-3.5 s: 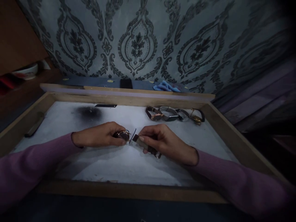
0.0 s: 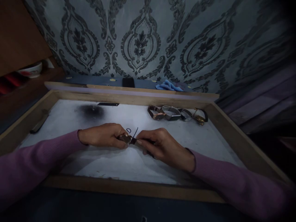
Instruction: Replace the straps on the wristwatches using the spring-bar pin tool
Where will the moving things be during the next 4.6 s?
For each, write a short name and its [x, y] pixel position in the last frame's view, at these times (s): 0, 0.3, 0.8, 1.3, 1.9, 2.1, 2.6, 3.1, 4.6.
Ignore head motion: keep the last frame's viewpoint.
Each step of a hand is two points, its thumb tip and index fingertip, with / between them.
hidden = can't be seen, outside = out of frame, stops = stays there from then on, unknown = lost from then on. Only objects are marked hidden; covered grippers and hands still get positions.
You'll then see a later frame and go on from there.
left hand: [127, 147]/[117, 144] [129, 149]/[117, 144] [131, 148]/[124, 147] [133, 148]/[128, 149] [135, 146]/[135, 139] [134, 147]/[134, 140] [134, 147]/[134, 140] [134, 146]/[134, 138] [133, 147]/[129, 146]
right hand: [138, 141]/[135, 147] [137, 142]/[134, 148] [139, 142]/[135, 148] [139, 143]/[135, 149] [140, 141]/[138, 148] [139, 142]/[137, 148] [139, 142]/[136, 147] [139, 141]/[136, 146] [138, 140]/[135, 140]

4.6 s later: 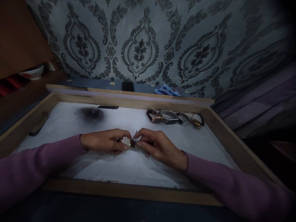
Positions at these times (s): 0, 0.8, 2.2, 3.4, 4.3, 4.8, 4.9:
right hand: [137, 143]/[134, 143] [136, 144]/[136, 147] [135, 142]/[134, 148] [136, 141]/[134, 146] [135, 143]/[132, 149] stops

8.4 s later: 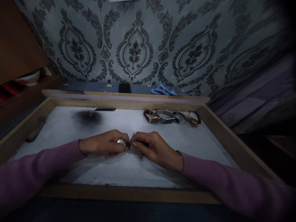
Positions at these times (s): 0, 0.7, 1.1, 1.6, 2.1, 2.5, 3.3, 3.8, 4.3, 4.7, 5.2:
right hand: [133, 143]/[130, 148] [133, 144]/[130, 149] [132, 144]/[130, 150] [132, 145]/[130, 152] [132, 147]/[131, 156] [132, 147]/[130, 155] [132, 147]/[131, 156] [134, 147]/[133, 157] [133, 147]/[132, 157] [132, 147]/[132, 157] [132, 146]/[128, 150]

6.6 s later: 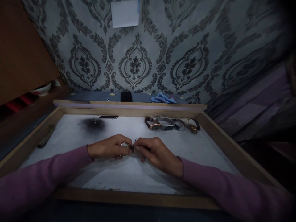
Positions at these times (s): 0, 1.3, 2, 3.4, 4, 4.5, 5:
right hand: [136, 147]/[132, 152] [136, 145]/[134, 150] [136, 146]/[132, 151] [136, 150]/[132, 156] [136, 150]/[132, 156] stops

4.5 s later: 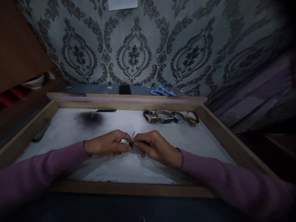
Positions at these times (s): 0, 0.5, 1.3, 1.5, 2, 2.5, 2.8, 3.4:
round metal watch case: [124, 142] [124, 143] [124, 143] [124, 143] [123, 141] [123, 142] [122, 141] [117, 143]
brown leather strap with buckle: [137, 148] [137, 149] [137, 149] [137, 149] [136, 148] [138, 150] [139, 152] [132, 158]
left hand: [133, 151]/[131, 153] [134, 151]/[132, 152] [132, 151]/[125, 153] [131, 151]/[126, 153] [131, 150]/[131, 152] [131, 150]/[129, 152] [130, 150]/[124, 152] [123, 153]/[115, 154]
right hand: [135, 144]/[131, 150] [135, 144]/[131, 151] [135, 144]/[130, 149] [135, 144]/[130, 149] [135, 142]/[128, 145] [135, 142]/[130, 147] [139, 139]/[133, 141] [151, 131]/[145, 130]

